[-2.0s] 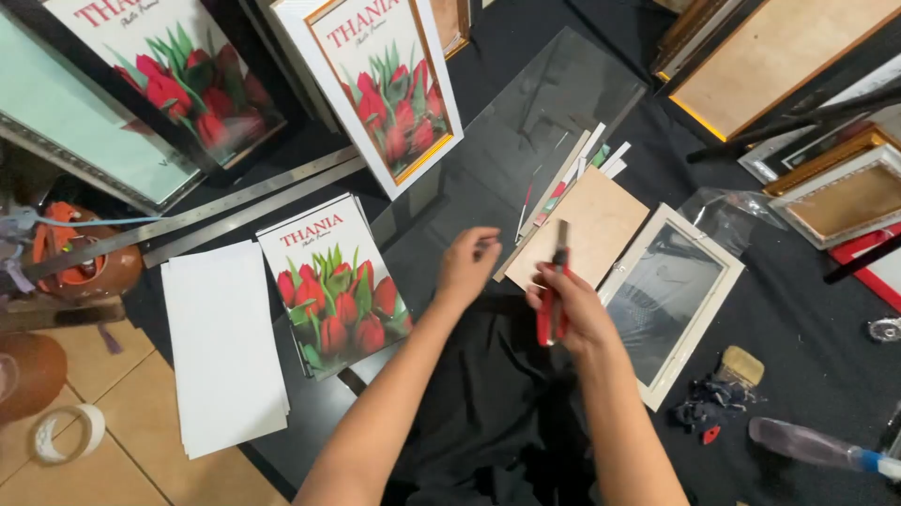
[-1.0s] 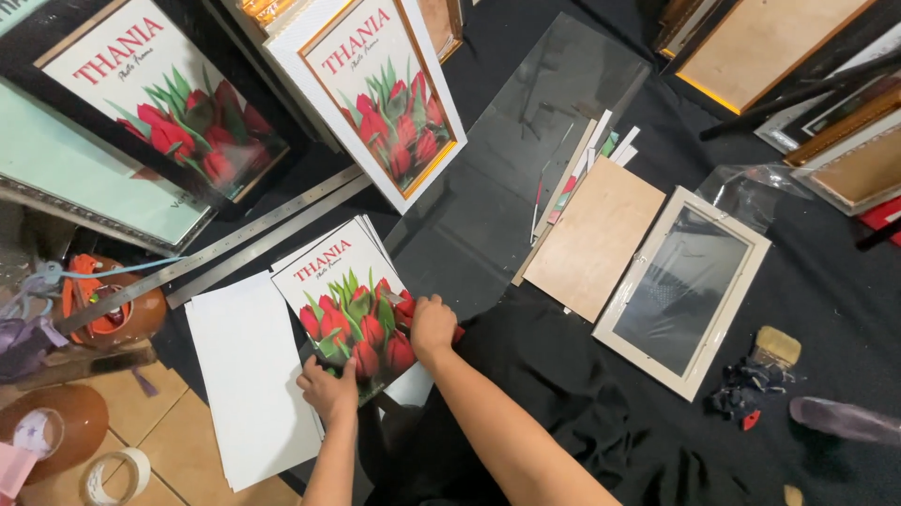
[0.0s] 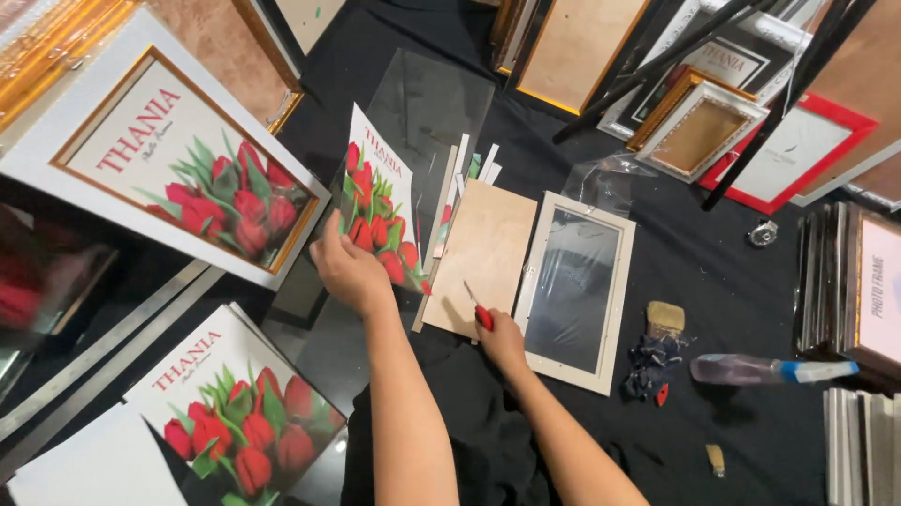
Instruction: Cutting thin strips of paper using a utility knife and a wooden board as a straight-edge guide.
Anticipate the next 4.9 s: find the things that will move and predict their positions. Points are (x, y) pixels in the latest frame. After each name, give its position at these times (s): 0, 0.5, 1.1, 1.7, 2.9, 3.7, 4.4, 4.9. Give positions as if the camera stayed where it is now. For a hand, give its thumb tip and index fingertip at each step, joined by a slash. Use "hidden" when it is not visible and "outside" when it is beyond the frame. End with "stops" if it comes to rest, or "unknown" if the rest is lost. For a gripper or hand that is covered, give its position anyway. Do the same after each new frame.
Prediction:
red utility knife: (483, 315) (484, 274) (436, 238) (487, 314) (576, 285) (519, 273) (601, 350) (612, 387)
red tulip printed paper sheet: (377, 204) (381, 183) (372, 170) (394, 215) (397, 226) (367, 232) (376, 234) (376, 232)
light wooden board: (481, 260) (481, 260) (481, 260) (481, 260) (538, 251) (480, 250) (571, 294) (572, 322)
left hand: (341, 240)/(336, 215) (334, 222)/(331, 199) (329, 212)/(326, 187) (391, 203)/(375, 183) (478, 261)/(454, 231) (401, 253)/(382, 234) (459, 261)/(445, 238) (311, 314)/(275, 305)
right hand: (477, 323)/(483, 320) (486, 289)/(490, 270) (443, 246)/(435, 218) (486, 313)/(491, 310) (562, 280)/(560, 281) (508, 270)/(510, 269) (593, 336)/(595, 332) (598, 370)/(596, 368)

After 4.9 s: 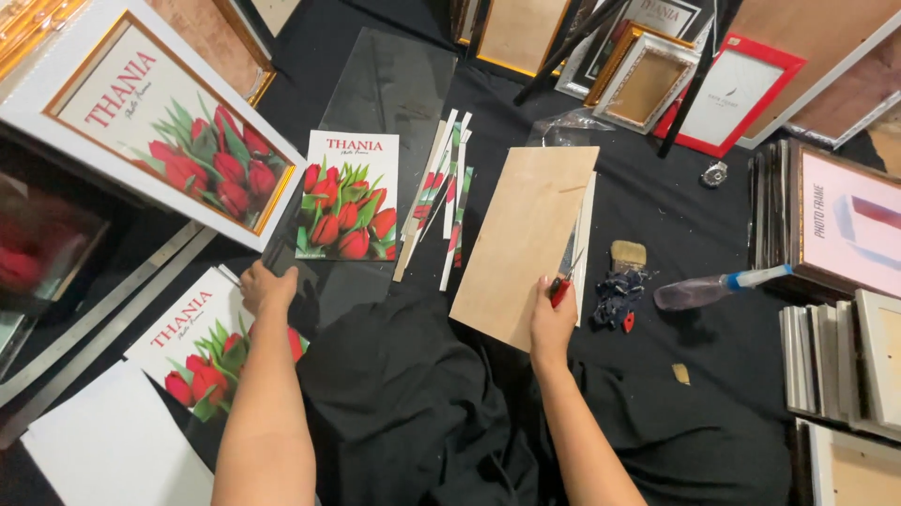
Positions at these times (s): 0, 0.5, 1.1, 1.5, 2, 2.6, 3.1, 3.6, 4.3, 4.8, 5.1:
red utility knife: (559, 291) (553, 282) (516, 259) (557, 265) (555, 269) (479, 209) (451, 221) (424, 221) (402, 212) stops
light wooden board: (525, 245) (516, 238) (482, 216) (522, 216) (518, 224) (429, 183) (401, 191) (361, 190) stops
left hand: (292, 269)/(258, 264) (270, 262)/(256, 261) (278, 266)/(263, 261) (350, 243)/(323, 224) (287, 219)/(300, 186) (281, 177)/(290, 161) (348, 209)/(351, 186) (332, 220)/(315, 201) (366, 231)/(345, 201) stops
right hand: (546, 277)/(545, 278) (540, 270)/(542, 268) (504, 245)/(505, 243) (543, 251)/(543, 248) (541, 255)/(537, 257) (458, 203)/(463, 205) (435, 210)/(440, 212) (421, 229)/(423, 214) (402, 219)/(398, 196) stops

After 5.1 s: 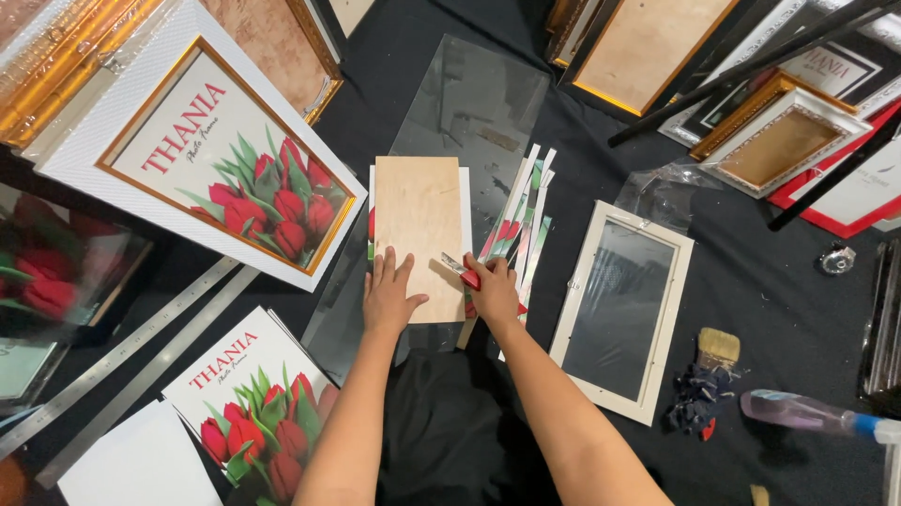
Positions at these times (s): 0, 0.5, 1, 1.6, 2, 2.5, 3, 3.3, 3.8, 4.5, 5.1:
left hand: (427, 296)/(410, 255) (428, 296)/(412, 257) (378, 299)/(375, 258) (373, 310)/(372, 260) (373, 311)/(372, 260) (374, 310)/(374, 258) (373, 309)/(373, 259) (374, 309)/(373, 259) (374, 307)/(373, 258) (372, 300)/(368, 252) (414, 279)/(430, 212)

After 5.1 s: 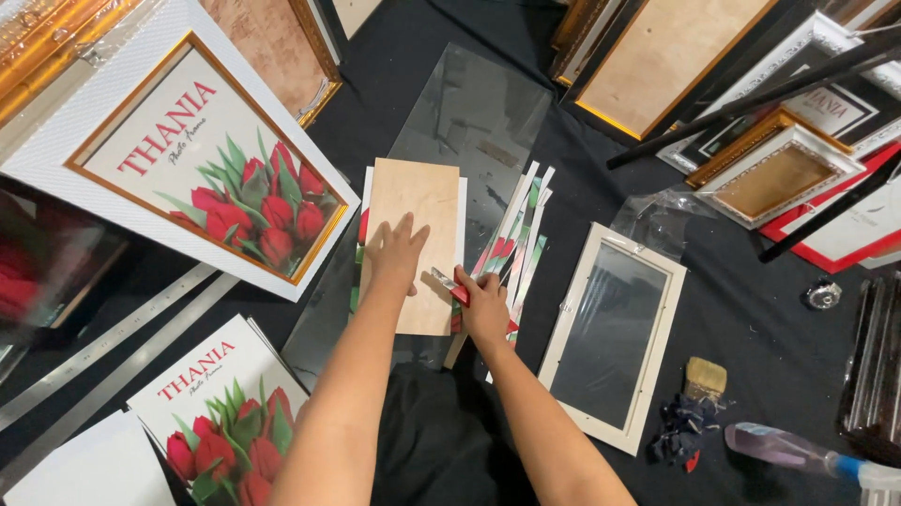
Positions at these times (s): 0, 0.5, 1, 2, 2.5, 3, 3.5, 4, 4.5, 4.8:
red utility knife: (459, 292) (480, 259) (460, 206) (456, 220) (452, 269) (468, 253) (458, 203) (454, 226) (450, 280) (457, 277)
left hand: (405, 296)/(426, 227) (404, 283)/(425, 231) (404, 290)/(423, 229) (402, 287)/(422, 230) (400, 284)/(422, 229) (399, 277)/(422, 229) (400, 288)/(421, 229) (403, 289)/(422, 231) (403, 281)/(422, 231) (400, 280)/(421, 230)
right hand: (457, 298)/(458, 270) (456, 248)/(466, 248) (457, 202)/(460, 211) (451, 217)/(459, 225) (448, 258)/(453, 266) (459, 249)/(465, 262) (453, 196)/(457, 208) (451, 223)/(458, 231) (447, 286)/(449, 293) (448, 282)/(457, 293)

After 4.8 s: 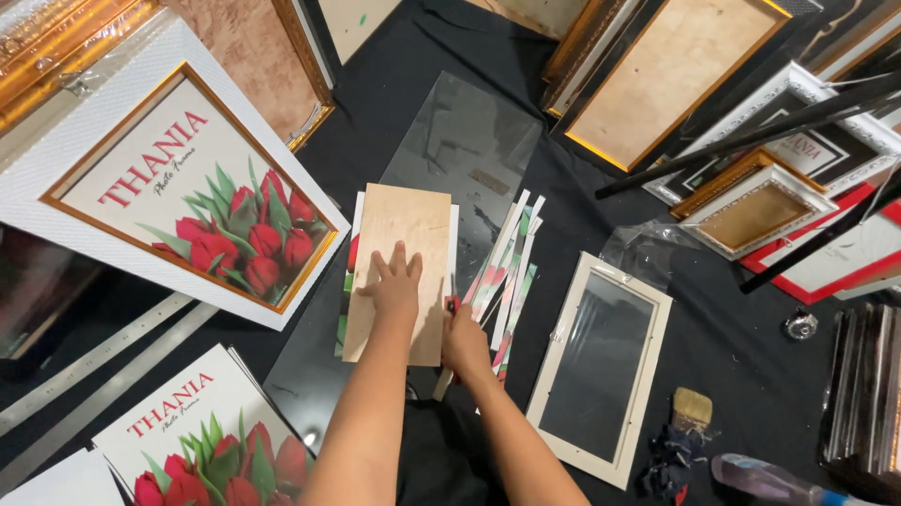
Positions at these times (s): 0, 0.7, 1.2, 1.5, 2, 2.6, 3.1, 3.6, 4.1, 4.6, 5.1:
red utility knife: (453, 308) (452, 235) (448, 290) (447, 327) (460, 240) (449, 287) (446, 327) (451, 365) (448, 307) (446, 368) (451, 324)
right hand: (444, 313)/(452, 324) (443, 230)/(452, 242) (441, 288)/(447, 294) (440, 344)/(446, 349) (447, 236)/(458, 247) (439, 280)/(448, 290) (437, 337)/(446, 346) (444, 373)/(453, 385) (434, 310)/(443, 323) (437, 379)/(445, 387) (444, 330)/(450, 342)

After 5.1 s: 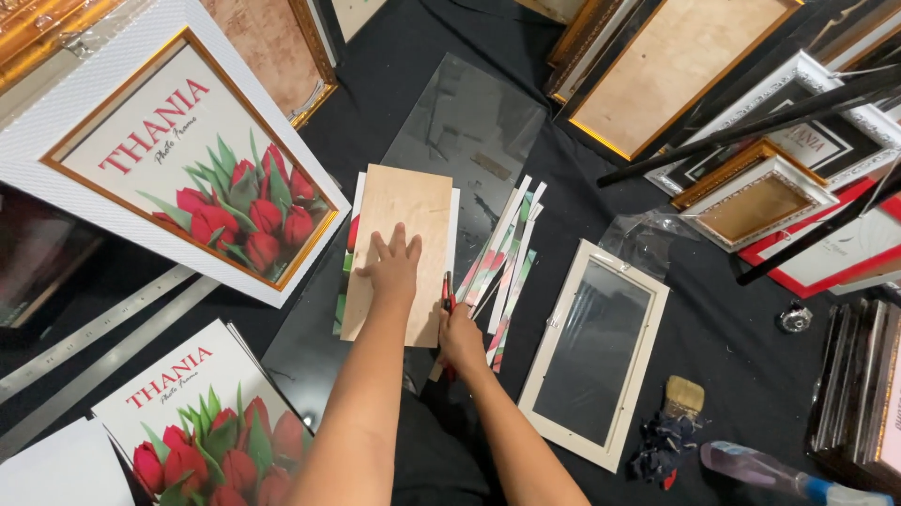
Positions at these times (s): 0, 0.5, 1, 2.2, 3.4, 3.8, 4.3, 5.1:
red utility knife: (448, 305) (443, 341) (475, 315) (471, 263) (450, 287) (448, 353) (472, 284) (476, 281)
light wooden board: (400, 253) (400, 253) (400, 253) (407, 234) stops
left hand: (395, 287)/(416, 242) (394, 287)/(417, 241) (388, 281)/(398, 236) (410, 282)/(401, 223) (407, 285)/(421, 242) (403, 287)/(419, 241) (406, 293)/(420, 242) (418, 308)/(417, 242)
right hand: (441, 311)/(447, 323) (431, 350)/(439, 359) (458, 317)/(471, 318) (456, 271)/(475, 263) (446, 296)/(448, 305) (441, 365)/(444, 371) (461, 290)/(465, 296) (448, 297)/(469, 291)

